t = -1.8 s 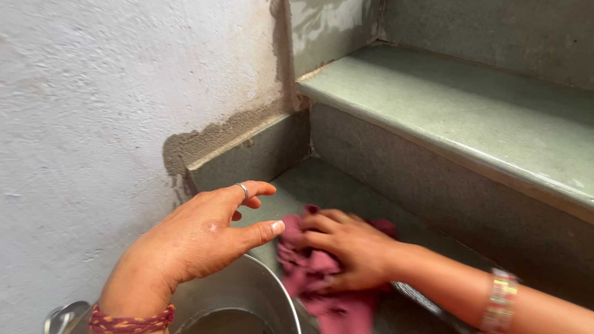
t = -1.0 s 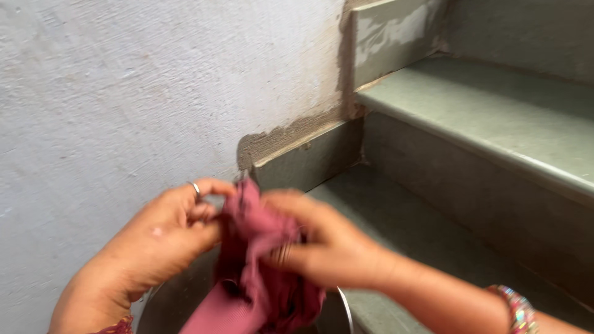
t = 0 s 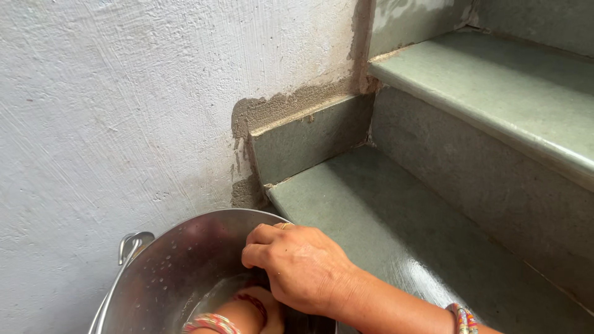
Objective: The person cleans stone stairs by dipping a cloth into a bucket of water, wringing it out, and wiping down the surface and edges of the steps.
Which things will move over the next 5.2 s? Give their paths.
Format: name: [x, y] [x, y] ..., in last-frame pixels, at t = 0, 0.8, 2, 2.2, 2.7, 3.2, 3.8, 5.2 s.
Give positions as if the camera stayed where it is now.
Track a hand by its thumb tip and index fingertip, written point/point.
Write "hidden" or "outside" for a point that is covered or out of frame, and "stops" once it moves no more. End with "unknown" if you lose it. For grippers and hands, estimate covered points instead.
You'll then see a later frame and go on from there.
dark pink cloth: [231, 279] [222, 268] [196, 301] [255, 315] [177, 257] [177, 260] [266, 305] [232, 278]
left hand: [275, 328]/[274, 314] [204, 245]/[243, 216] [294, 316]/[293, 310] [279, 294]/[284, 286] [175, 197]/[184, 190] [168, 233]/[134, 214] [248, 313]/[253, 309] [212, 258]/[222, 200]
right hand: [266, 271]/[254, 266] [268, 278]/[245, 254] [279, 268]/[250, 250] [275, 271]/[248, 238] [258, 285]/[256, 271] [271, 230]/[271, 216] [267, 271]/[254, 263] [277, 243]/[262, 182]

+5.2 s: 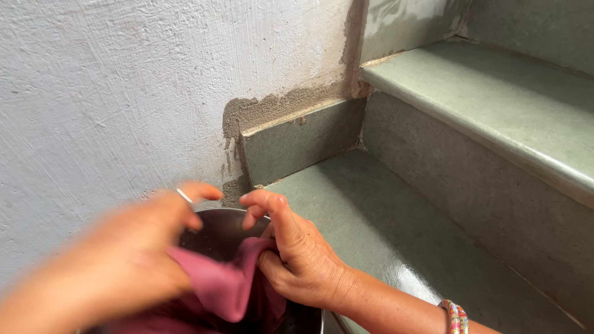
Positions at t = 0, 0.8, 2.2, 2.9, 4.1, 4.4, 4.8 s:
dark pink cloth: [218, 288] [270, 328] [256, 309] [231, 255] [224, 259] [200, 254] [235, 274]
left hand: [199, 266]/[212, 208] [258, 317]/[259, 314] [234, 312]/[251, 290] [206, 241]/[232, 241] [250, 294]/[246, 238] [221, 303]/[241, 253] [265, 315]/[275, 278]
right hand: [266, 253]/[252, 192] [259, 282]/[223, 260] [264, 297]/[265, 283] [254, 231]/[237, 194] [236, 242]/[249, 178] [203, 266]/[204, 164] [174, 260]/[213, 241]

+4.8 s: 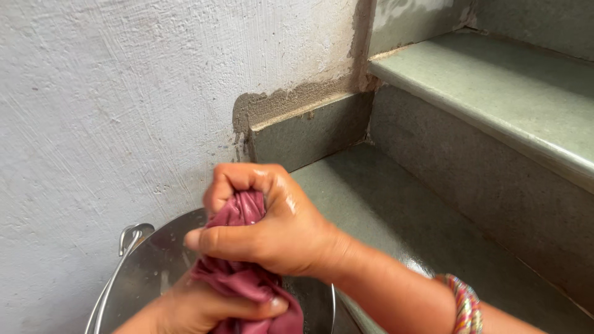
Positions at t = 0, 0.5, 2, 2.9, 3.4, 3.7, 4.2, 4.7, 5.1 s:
dark pink cloth: [243, 264] [230, 244] [237, 217] [154, 199] [135, 206] [175, 241] [141, 232] [144, 219] [137, 222]
left hand: [272, 305]/[281, 270] [245, 268]/[223, 249] [255, 243]/[235, 234] [200, 189]/[164, 171] [186, 199]/[128, 181] [227, 231]/[181, 204] [132, 201]/[171, 208] [137, 222]/[164, 219] [124, 239]/[94, 253]
right hand: [186, 250]/[224, 232] [225, 199]/[243, 201] [197, 181]/[220, 201] [224, 201]/[221, 206] [256, 189]/[221, 208] [263, 195]/[220, 210] [160, 295]/[186, 222] [162, 269]/[169, 245] [161, 266]/[180, 256]

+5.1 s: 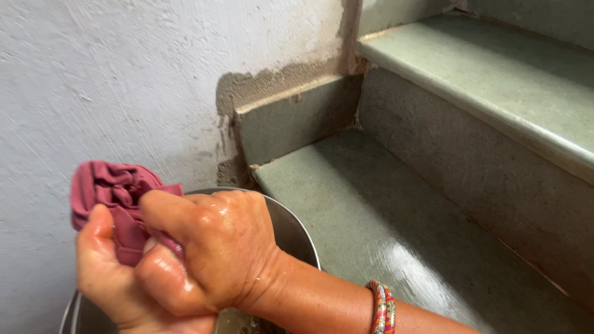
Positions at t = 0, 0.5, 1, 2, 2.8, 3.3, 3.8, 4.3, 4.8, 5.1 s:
dark pink cloth: [122, 206] [183, 188] [242, 153] [361, 189] stops
steel bucket: [197, 276] [197, 276] [197, 276] [212, 267] [204, 267] [196, 267] [204, 275] [175, 289] [94, 325] outside
left hand: [110, 225]/[77, 240] [171, 185]/[192, 162] [228, 190]/[230, 147] [174, 243]/[168, 214] [154, 280]/[153, 247] [157, 280]/[146, 244] [103, 276]/[120, 209] [61, 301]/[92, 234] outside outside
right hand: [150, 255]/[172, 244] [226, 178]/[226, 168] [254, 136]/[248, 102] [262, 207]/[266, 191] [253, 208]/[257, 192] [241, 210]/[240, 189] [244, 201]/[248, 190] [220, 210]/[225, 199] [143, 230]/[150, 219] [127, 240]/[134, 227]

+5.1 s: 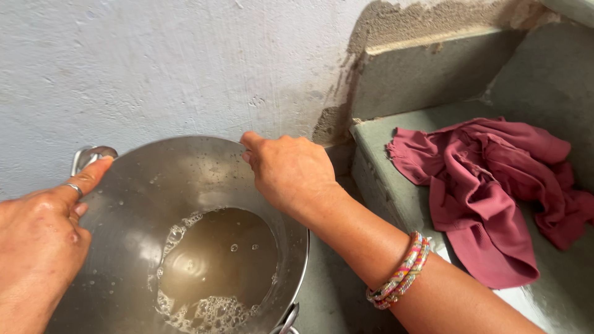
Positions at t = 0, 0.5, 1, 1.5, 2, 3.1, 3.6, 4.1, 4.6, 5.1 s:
dark pink cloth: [484, 186] [484, 186] [484, 186] [484, 186] [484, 186] [451, 188] [461, 195] [460, 189] [458, 192] [434, 185]
steel bucket: [186, 241] [179, 276] [192, 292] [201, 285] [297, 244] [297, 244] [297, 244] [297, 244] hidden hidden
left hand: [66, 207]/[100, 159] [78, 251]/[109, 199] [108, 284]/[138, 231] [126, 263]/[158, 222] [305, 164]/[314, 155] [454, 139]/[452, 113] [513, 163]/[469, 130] [502, 163]/[465, 125] [497, 130]/[497, 79] [462, 179]/[474, 125]
right hand: [247, 156]/[248, 145] [240, 201]/[240, 187] [256, 239]/[242, 216] [253, 249]/[247, 225] [350, 160]/[358, 152] [381, 156]/[401, 107] [400, 167]/[415, 126] [410, 165]/[424, 123] [419, 150]/[449, 105] [412, 160]/[443, 118]

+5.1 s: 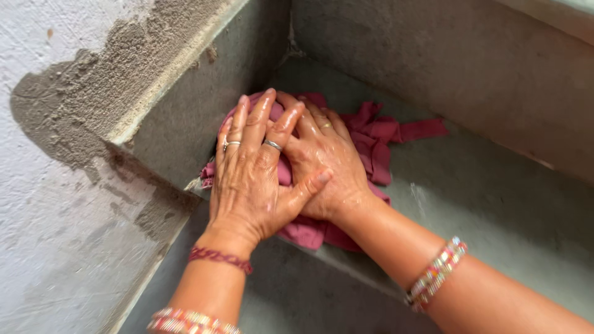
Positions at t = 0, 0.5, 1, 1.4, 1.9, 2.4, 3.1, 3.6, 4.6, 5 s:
dark pink cloth: [311, 169] [327, 152] [394, 151] outside outside outside outside outside outside outside
left hand: [329, 177]/[301, 104] [348, 150]/[317, 73] [418, 149]/[396, 88] outside outside outside outside outside outside outside
right hand: [268, 180]/[264, 109] [284, 171]/[284, 91] [362, 169]/[366, 109] outside outside outside outside outside outside outside

